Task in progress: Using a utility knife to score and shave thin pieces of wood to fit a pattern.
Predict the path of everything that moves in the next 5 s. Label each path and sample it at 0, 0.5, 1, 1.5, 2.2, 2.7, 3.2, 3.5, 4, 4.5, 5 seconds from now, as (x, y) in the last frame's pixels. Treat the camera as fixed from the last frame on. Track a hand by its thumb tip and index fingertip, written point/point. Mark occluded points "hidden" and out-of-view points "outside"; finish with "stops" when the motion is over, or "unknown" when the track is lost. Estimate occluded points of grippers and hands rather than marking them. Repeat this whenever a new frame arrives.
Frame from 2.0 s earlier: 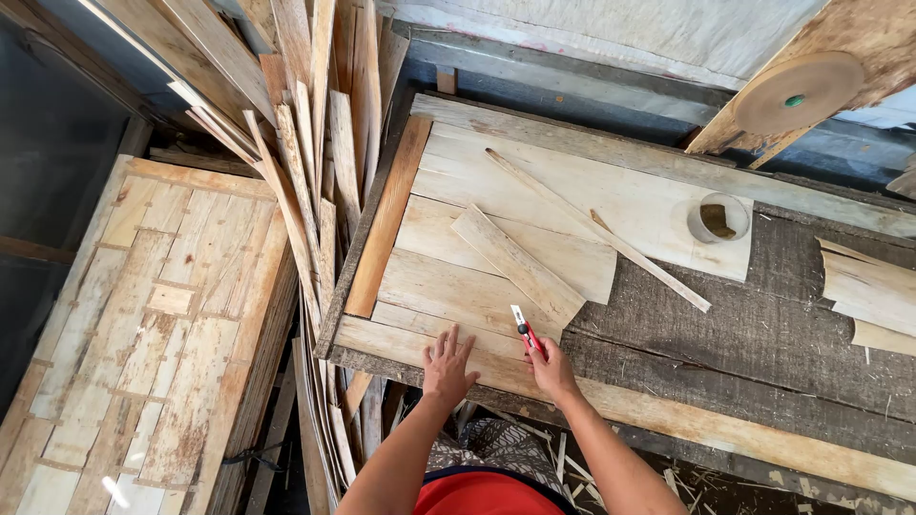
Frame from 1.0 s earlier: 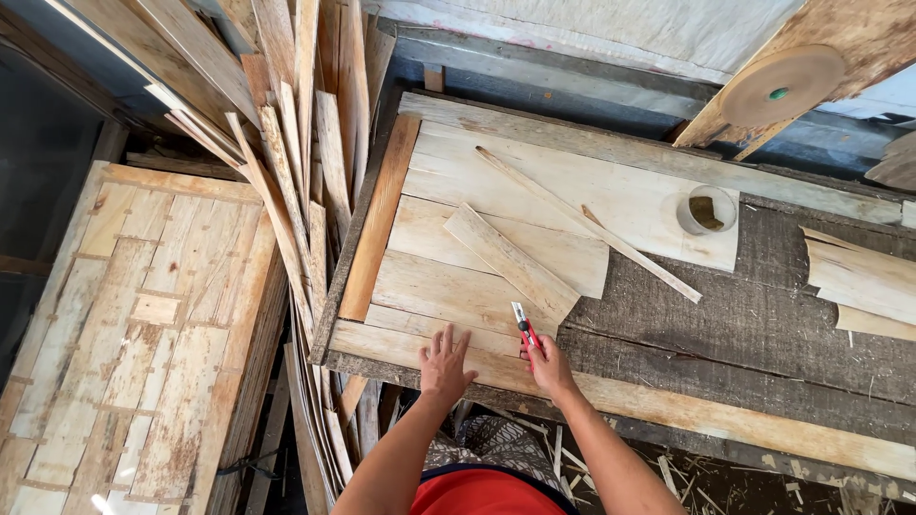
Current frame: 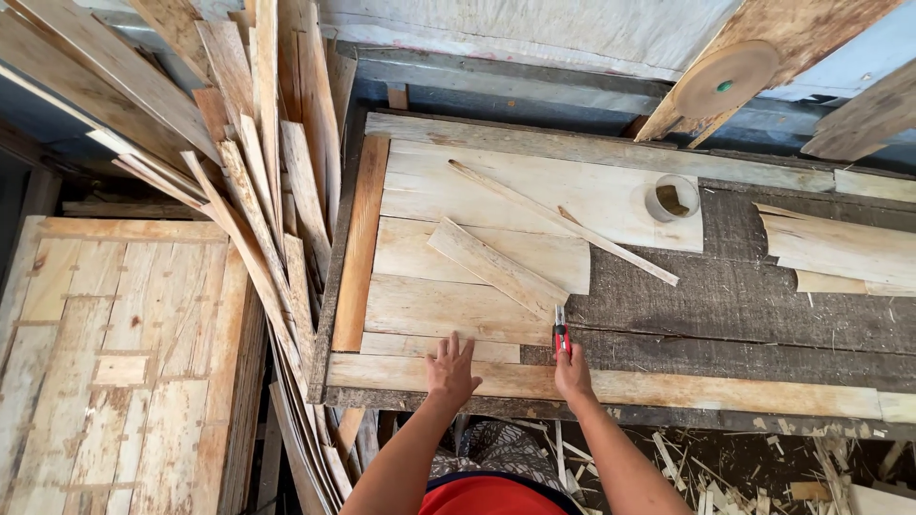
red utility knife: (561, 335) (567, 333) (589, 310) (566, 290) (605, 324) (590, 354) (621, 339) (651, 315) (664, 312) (665, 281) (634, 294)
short wide pale veneer piece: (497, 267) (497, 267) (497, 267) (497, 267) (553, 259) (546, 279) (559, 303) (588, 310) (583, 292) (583, 295) (527, 275)
long thin pale wood strip: (563, 222) (563, 222) (563, 222) (563, 222) (563, 222) (563, 222) (563, 222) (563, 222) (563, 222) (563, 222) (523, 220)
left hand: (479, 383)/(470, 335) (471, 378)/(465, 335) (482, 357)/(472, 340) (519, 361)/(497, 333) (503, 357)/(495, 334) (534, 327)/(522, 318) (545, 337)/(546, 335) (570, 342)/(572, 338) (593, 321)/(590, 320) (588, 324)/(586, 325) (541, 303)/(537, 303)
right hand: (562, 347)/(562, 349) (558, 347)/(564, 348) (580, 314)/(582, 309) (563, 300)/(569, 298) (588, 327)/(588, 329) (575, 352)/(574, 353) (608, 340)/(603, 341) (638, 317)/(635, 318) (658, 316)/(657, 313) (663, 290)/(670, 280) (622, 303)/(620, 305)

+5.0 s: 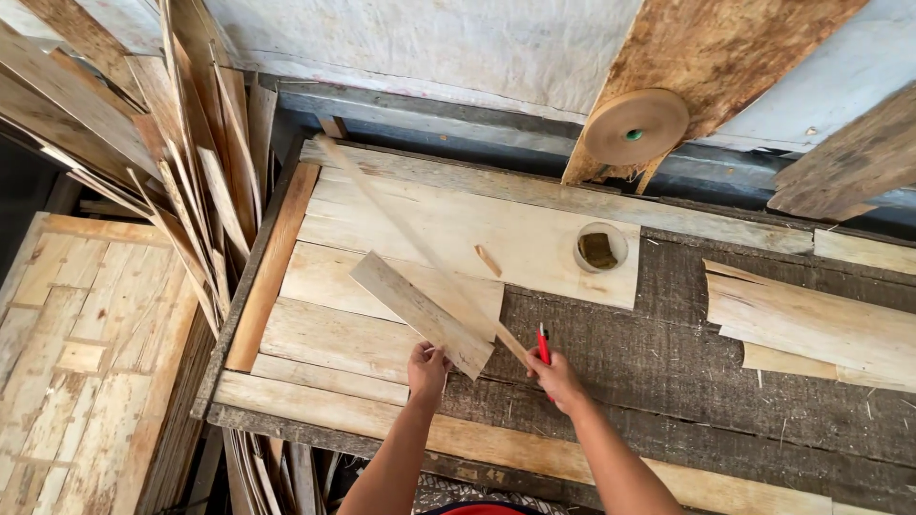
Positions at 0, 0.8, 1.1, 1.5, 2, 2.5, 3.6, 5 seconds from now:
red utility knife: (544, 348) (521, 342) (533, 360) (558, 368) (639, 391) (674, 407) (735, 426) outside
short wide pale veneer piece: (421, 313) (395, 275) (395, 275) (395, 275) (395, 275) (395, 275) (395, 275) hidden
long thin pale wood strip: (426, 255) (381, 234) (381, 234) (381, 234) (381, 234) (381, 234) (381, 234) hidden
left hand: (441, 345)/(439, 343) (424, 337)/(422, 333) (442, 373)/(447, 367) (481, 389)/(483, 379) (576, 412)/(561, 368) (592, 426)/(573, 370) (676, 435)/(663, 392) outside/(913, 461)
right hand: (528, 356)/(527, 357) (509, 349)/(522, 342) (524, 372)/(542, 359) (551, 380)/(569, 366) (633, 407)/(651, 389) (669, 423)/(688, 405) (738, 444)/(742, 425) outside

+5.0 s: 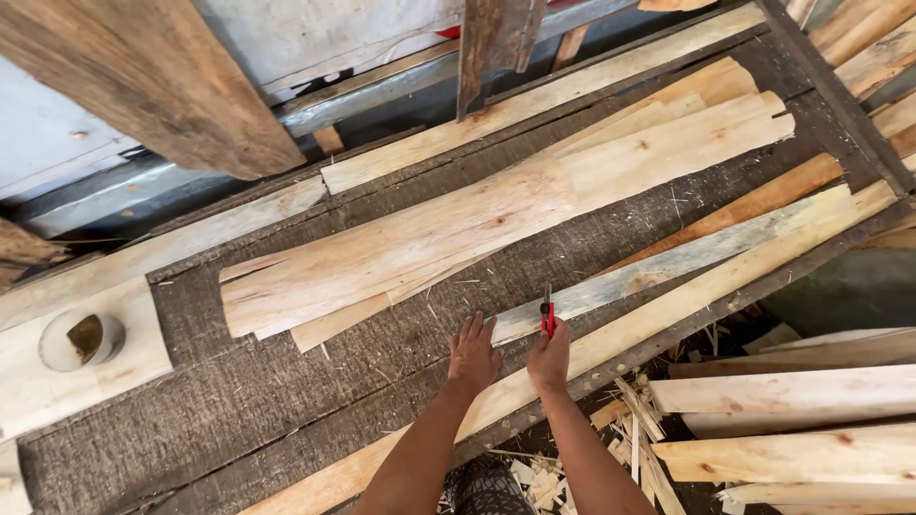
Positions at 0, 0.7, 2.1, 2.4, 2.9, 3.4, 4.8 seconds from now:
red utility knife: (548, 313) (554, 309) (603, 278) (613, 280) (615, 281) (610, 281) (449, 359)
long mottled orange-brown veneer strip: (723, 217) (723, 217) (723, 217) (715, 218) (716, 225) (673, 231) (464, 324)
long gray-white veneer strip: (670, 265) (678, 261) (650, 272) stops
left hand: (499, 352)/(490, 318) (500, 358)/(491, 309) (551, 312)/(539, 301) (584, 301)/(570, 286) (589, 299)/(569, 290) (536, 283)/(530, 291) (386, 396)/(367, 357)
right hand: (544, 328)/(549, 316) (551, 325)/(565, 309) (604, 293)/(605, 284) (611, 295)/(611, 289) (615, 296)/(612, 292) (609, 295)/(609, 291) (430, 358)/(432, 359)

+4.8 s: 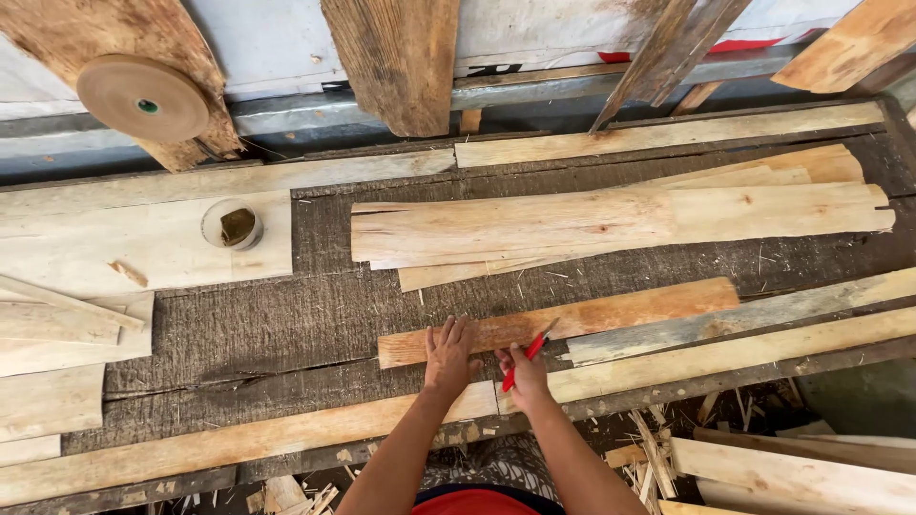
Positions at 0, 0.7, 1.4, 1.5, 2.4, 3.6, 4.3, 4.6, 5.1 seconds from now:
red utility knife: (531, 351) (524, 349) (438, 347) (421, 348) (327, 359) (363, 310) (389, 355) (393, 349) (385, 348)
long mottled orange-brown veneer strip: (561, 320) (516, 327) (407, 336) (370, 343) (101, 371) (147, 362) (146, 366) (149, 365) (156, 372)
left hand: (478, 363)/(470, 323) (434, 370)/(426, 331) (365, 374)/(355, 336) (331, 377)/(319, 337) (164, 378)/(181, 329) (319, 359)/(323, 322) (316, 358)/(326, 322) (286, 352)/(280, 313) (282, 369)/(276, 335)
right hand: (514, 344)/(514, 345) (511, 340)/(509, 343) (419, 345)/(417, 348) (403, 344)/(401, 349) (310, 353)/(313, 363) (366, 329)/(375, 302) (388, 370)/(398, 353) (394, 361)/(401, 363) (388, 361)/(392, 354)

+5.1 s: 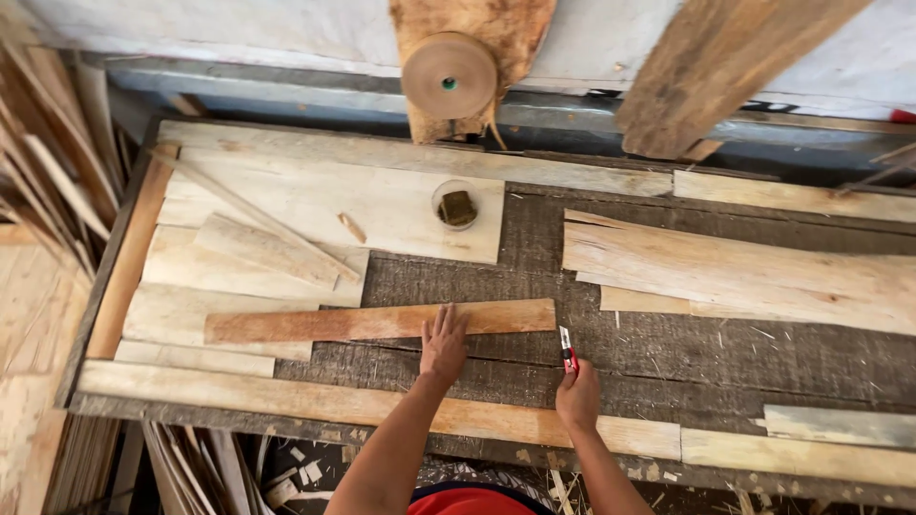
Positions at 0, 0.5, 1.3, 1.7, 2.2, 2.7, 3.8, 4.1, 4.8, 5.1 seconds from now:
red utility knife: (568, 353) (505, 346) (431, 344) (433, 339) (407, 316) (419, 306) (267, 296) (222, 294) (258, 234) (257, 245)
long thin pale wood strip: (252, 212) (252, 212) (252, 212) (252, 212) (252, 212) (252, 212) (252, 212) (252, 212) (252, 212) (250, 232)
long mottled orange-brown veneer strip: (381, 322) (391, 320) (400, 323) (391, 320) (405, 325) (363, 285) (245, 285) (209, 271) (195, 268) (196, 268)
left hand: (463, 347)/(464, 313) (428, 361)/(422, 327) (341, 337)/(340, 303) (338, 340)/(334, 302) (338, 330)/(339, 294) (353, 315)/(319, 282) (217, 311)/(193, 276) (180, 313)/(155, 276) (171, 316)/(149, 281) (172, 318)/(152, 281)
right hand: (571, 368)/(575, 361) (509, 357)/(512, 349) (433, 356)/(444, 339) (433, 351)/(442, 337) (405, 318)/(415, 315) (406, 311)/(413, 311) (249, 294)/(250, 295) (201, 294)/(203, 297) (248, 265)/(268, 218) (251, 264)/(262, 236)

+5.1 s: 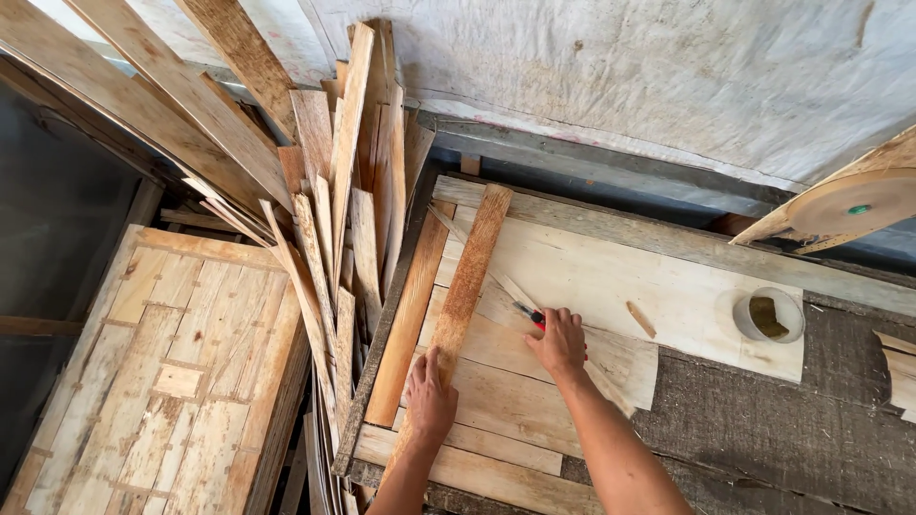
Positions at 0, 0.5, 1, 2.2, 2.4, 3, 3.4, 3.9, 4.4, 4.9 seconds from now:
red utility knife: (534, 318) (527, 327) (526, 334) (629, 371) (646, 377) (512, 372) (438, 373) (429, 368) (428, 369) (456, 348)
short wide pale veneer piece: (551, 336) (547, 344) (546, 351) (692, 430) (685, 438) (658, 426) stops
long thin pale wood strip: (527, 302) (523, 310) (525, 314) (647, 353) (663, 356) (631, 364) stops
long mottled orange-brown veneer strip: (449, 328) (445, 333) (443, 336) (502, 340) (504, 336) (494, 372) stops
smooth orange veneer strip: (411, 312) (411, 312) (411, 312) (411, 312) (411, 312) (411, 312) (411, 312) (411, 312) (412, 310) (453, 309)
left hand: (447, 389)/(432, 346) (445, 395)/(429, 353) (444, 402)/(426, 360) (501, 409)/(487, 363) (507, 405)/(494, 362) (438, 398)/(419, 372) (403, 403)/(382, 373) (403, 401)/(381, 369) (398, 400)/(383, 366) (409, 413)/(414, 364)
right hand: (524, 338)/(542, 310) (522, 341)/(535, 311) (521, 344)/(536, 318) (648, 377)/(652, 349) (665, 386)/(670, 358) (508, 384)/(518, 377) (442, 390)/(445, 356) (436, 387)/(439, 355) (422, 384)/(433, 366) (440, 348)/(444, 352)

